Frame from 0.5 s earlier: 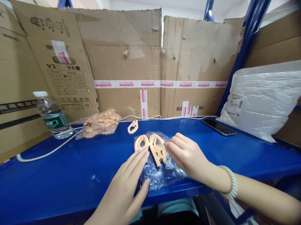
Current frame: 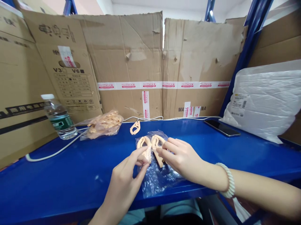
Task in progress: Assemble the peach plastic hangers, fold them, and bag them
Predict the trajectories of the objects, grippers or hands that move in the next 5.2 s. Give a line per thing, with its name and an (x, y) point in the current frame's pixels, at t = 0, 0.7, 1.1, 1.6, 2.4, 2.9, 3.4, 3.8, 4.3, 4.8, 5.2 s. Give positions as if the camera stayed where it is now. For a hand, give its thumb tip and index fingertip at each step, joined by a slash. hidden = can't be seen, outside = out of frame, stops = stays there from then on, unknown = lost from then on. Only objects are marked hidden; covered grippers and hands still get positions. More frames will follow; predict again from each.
folded peach plastic hanger: (135, 128) (135, 128) (136, 129) (150, 121) (153, 157) (146, 151) (146, 151) (150, 156) (150, 155) (152, 154) (153, 154)
clear plastic bag with peach hangers: (157, 165) (160, 165) (158, 164) (159, 165) (155, 157) (158, 166) (154, 166) (154, 162) (156, 159) (155, 157) (154, 156)
left hand: (147, 161)/(148, 149) (147, 165)/(153, 163) (145, 165)/(152, 164) (143, 167)/(153, 161) (142, 164)/(149, 161) (144, 167)/(150, 165) (140, 176)/(146, 176) (158, 223)/(155, 186) (142, 166)/(143, 177) (138, 160)/(140, 164) (136, 162)/(150, 152)
right hand: (162, 152)/(160, 153) (149, 128)/(145, 127) (141, 126)/(136, 126) (163, 120)/(158, 119) (154, 179)/(151, 173) (186, 158)/(170, 153) (177, 172)/(174, 173) (174, 164)/(176, 168) (170, 158)/(176, 165) (171, 162)/(165, 159) (169, 161)/(168, 158)

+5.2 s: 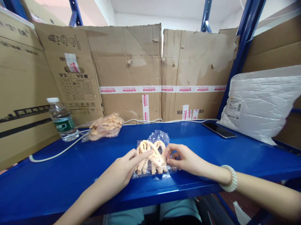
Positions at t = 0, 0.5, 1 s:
left hand: (136, 162)/(150, 153) (128, 166)/(148, 159) (140, 179)/(153, 157)
right hand: (168, 162)/(166, 159) (174, 164)/(172, 169) (183, 171)/(173, 160)

